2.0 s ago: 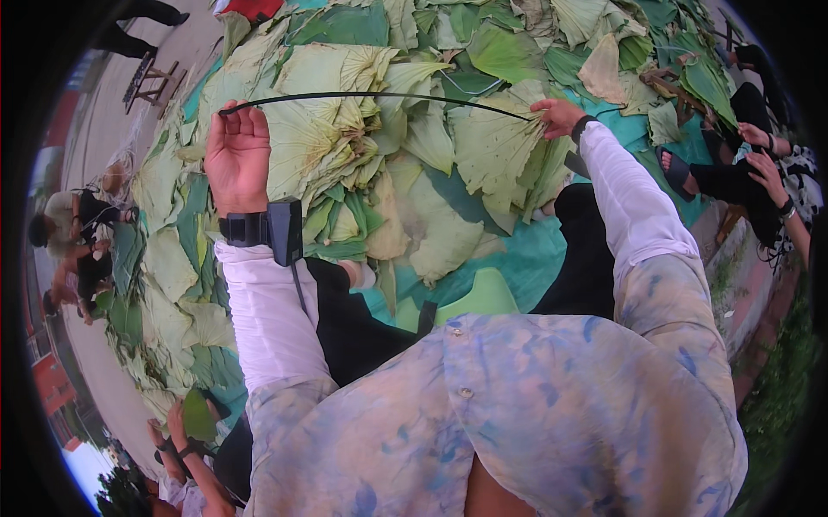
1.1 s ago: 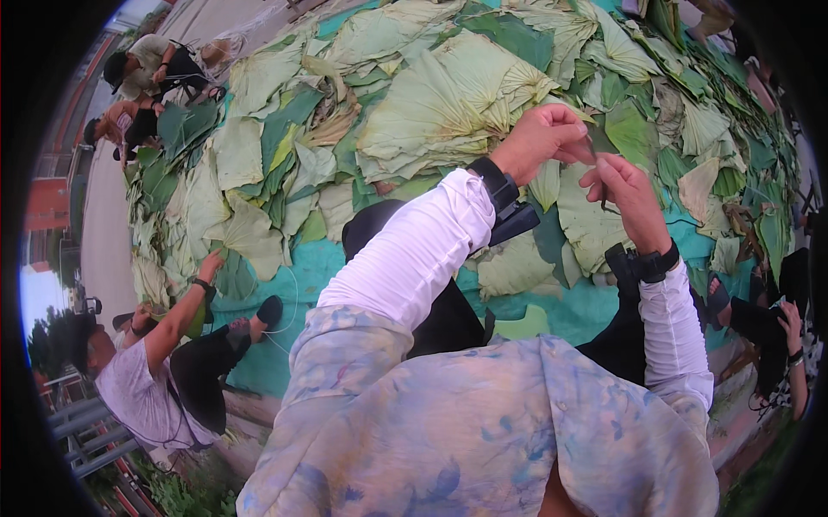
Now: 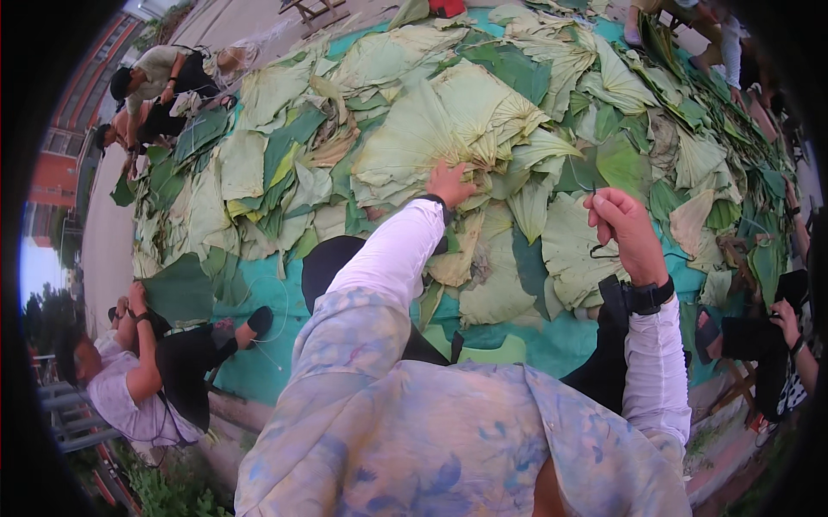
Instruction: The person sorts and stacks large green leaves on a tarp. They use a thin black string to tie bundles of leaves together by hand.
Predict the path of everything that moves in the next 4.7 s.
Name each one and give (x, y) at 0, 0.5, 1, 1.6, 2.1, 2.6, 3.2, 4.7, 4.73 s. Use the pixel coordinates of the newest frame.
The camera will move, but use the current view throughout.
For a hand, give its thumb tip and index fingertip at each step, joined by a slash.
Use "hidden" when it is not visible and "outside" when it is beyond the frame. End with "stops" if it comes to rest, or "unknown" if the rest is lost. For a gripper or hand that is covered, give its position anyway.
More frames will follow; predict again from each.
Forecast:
thin black string: (598, 248) (607, 245) (603, 248) (610, 236) (631, 222) (625, 233) (620, 234) (600, 240) (601, 239)
broad dark green lotus leaf: (427, 136) (424, 133) (454, 139) (526, 160) (531, 193) (544, 186) (530, 157) (463, 139) (463, 138)
left hand: (477, 188)/(469, 162) (473, 185)/(463, 167) (440, 114)/(437, 110) (419, 88)/(417, 83) (445, 98)/(452, 95) (467, 101)/(481, 107) (444, 90)/(457, 93) (440, 102)/(440, 100) (441, 104)/(441, 102)
right hand: (599, 200)/(591, 207) (611, 204)/(601, 212) (601, 189)/(592, 194) (639, 162)/(629, 157) (648, 160)/(652, 169) (668, 167)/(671, 179) (663, 168)/(660, 171) (598, 177)/(591, 184) (594, 177)/(588, 184)

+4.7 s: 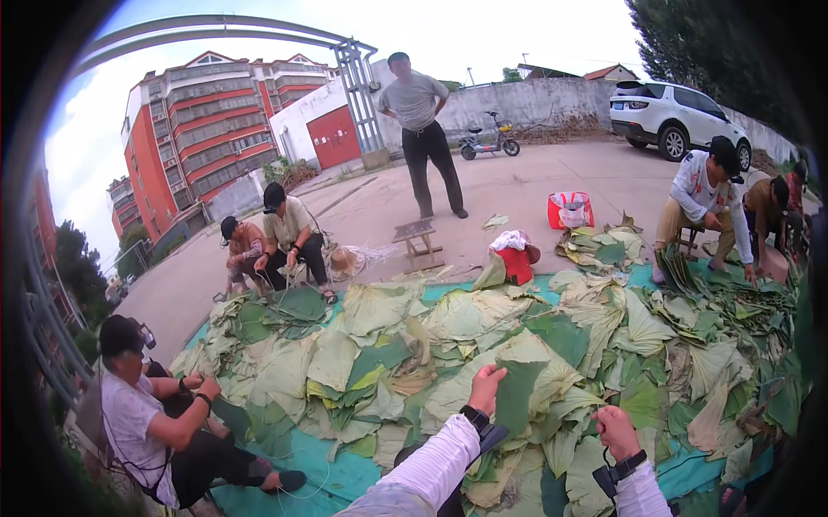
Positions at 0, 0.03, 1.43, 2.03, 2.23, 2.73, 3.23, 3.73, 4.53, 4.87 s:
broad dark green lotus leaf: (516, 394) (516, 394) (532, 397) (535, 397) (533, 399) (532, 404) (543, 405) (551, 411) (546, 440) (541, 486)
left hand: (505, 367)/(505, 365) (506, 368)/(506, 367) (520, 369)/(520, 367) (521, 370)/(521, 369) (521, 371)/(520, 370) (521, 373)/(520, 370) (532, 372)/(532, 371) (545, 380)/(544, 379) (543, 426)/(542, 418) (548, 457)/(548, 445)
right hand: (604, 412)/(599, 418) (601, 413)/(596, 419) (584, 427)/(579, 432) (581, 432)/(577, 435) (582, 432)/(576, 435) (591, 428)/(584, 422) (590, 424)/(589, 424) (593, 425)/(592, 427) (595, 421)/(595, 415) (563, 460)/(562, 450)

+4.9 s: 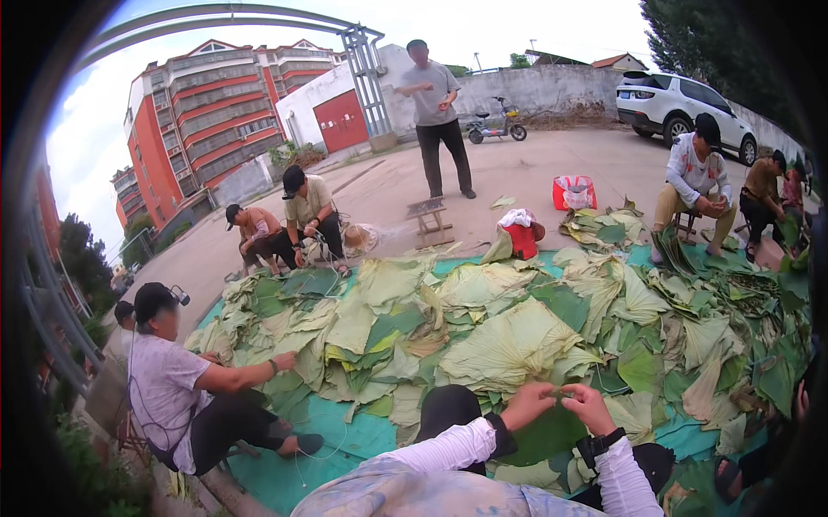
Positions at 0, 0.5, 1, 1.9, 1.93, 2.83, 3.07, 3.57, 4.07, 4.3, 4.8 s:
broad dark green lotus leaf: (546, 433) (559, 419) (567, 416) (554, 465) stops
left hand: (552, 401)/(551, 392) (521, 368)/(517, 347) (490, 362)/(479, 335) (509, 412)/(508, 349) (508, 412)/(508, 349) (471, 370)/(497, 352) (487, 375)/(510, 359) (484, 378)/(502, 369) (451, 384)/(465, 379) (458, 380)/(472, 374) (415, 346)/(427, 337)
right hand: (565, 402)/(564, 393) (595, 387)/(595, 385) (593, 365)/(593, 355) (518, 411)/(525, 359) (517, 410)/(523, 358) (498, 358)/(522, 270) (514, 375)/(532, 297) (501, 402)/(515, 344) (487, 401)/(494, 358) (500, 394)/(506, 351) (758, 283)/(775, 255)

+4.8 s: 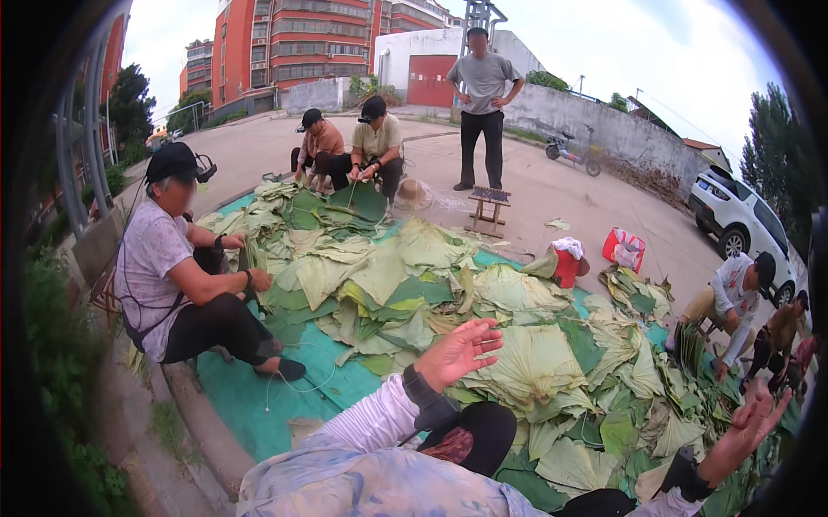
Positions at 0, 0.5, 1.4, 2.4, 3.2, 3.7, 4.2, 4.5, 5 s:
thin black string: (511, 470) (511, 470) (511, 470) (506, 476) (585, 389) (579, 400) (578, 398) (583, 395) (592, 388)
left hand: (482, 329)/(492, 323) (502, 338)/(511, 337) (553, 351)/(566, 356) (540, 341)/(542, 348) (576, 403)/(578, 401) (572, 401)/(574, 397) (563, 401)/(563, 399) (572, 401)/(572, 399) (591, 315)/(586, 305)

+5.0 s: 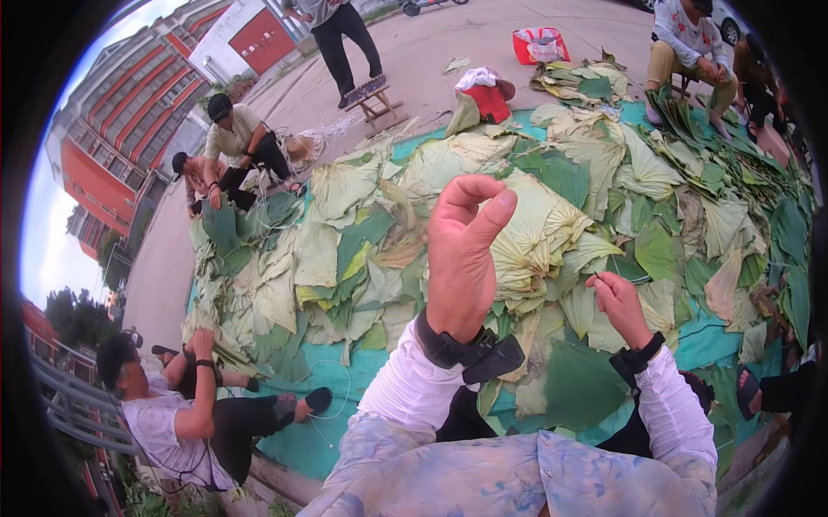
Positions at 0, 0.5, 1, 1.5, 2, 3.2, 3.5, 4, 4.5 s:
thin black string: (595, 277) (582, 285) (577, 293) (574, 293) (589, 289) (646, 315) (642, 320) (611, 270) (602, 272)
folded ribbed green lotus leaf: (530, 233) (530, 233) (530, 233) (530, 233) (530, 233) (530, 233) (507, 237) (571, 272) (593, 317)
left hand: (515, 201)/(496, 188) (450, 197)/(436, 191) (405, 191)/(411, 175) (387, 184)/(399, 166) (414, 190)/(422, 172) (519, 273)/(524, 257) (500, 251)/(502, 242) (486, 230)/(485, 224) (563, 252)/(562, 251)
right hand: (599, 283)/(591, 287) (588, 294)/(582, 295) (582, 299)/(578, 301) (581, 294)/(576, 296) (594, 295)/(585, 293) (646, 275)/(638, 274) (634, 275)/(627, 276) (615, 276)/(611, 277) (607, 279)/(606, 281)

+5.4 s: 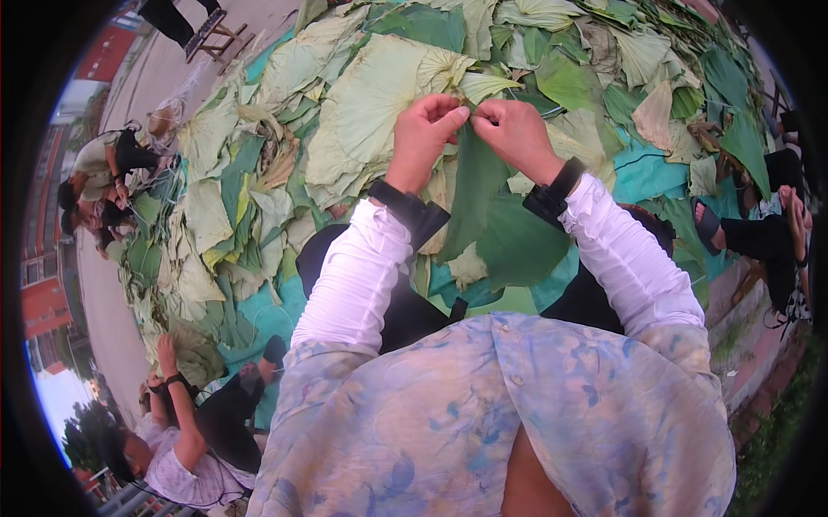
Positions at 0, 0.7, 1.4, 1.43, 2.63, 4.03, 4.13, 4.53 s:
thin black string: (474, 114) hidden hidden hidden (481, 117) (493, 106) (485, 106) (487, 117)
folded ribbed green lotus leaf: (474, 181) (492, 172) (501, 183) (500, 185) (499, 180) (561, 167) (558, 164) (550, 174)
left hand: (466, 111)/(460, 105) (460, 116)/(462, 109) (460, 133)/(461, 127) (460, 132)/(461, 127) (465, 120)/(466, 115) (385, 89)/(390, 84) (371, 89)/(376, 84) (357, 95)/(360, 90)
right hand: (478, 120)/(478, 118) (478, 118)/(477, 120) (480, 129)/(481, 129) (480, 129)/(481, 129) (488, 126)/(483, 107) (583, 140)/(580, 131) (588, 143)/(588, 135) (608, 151)/(614, 145)

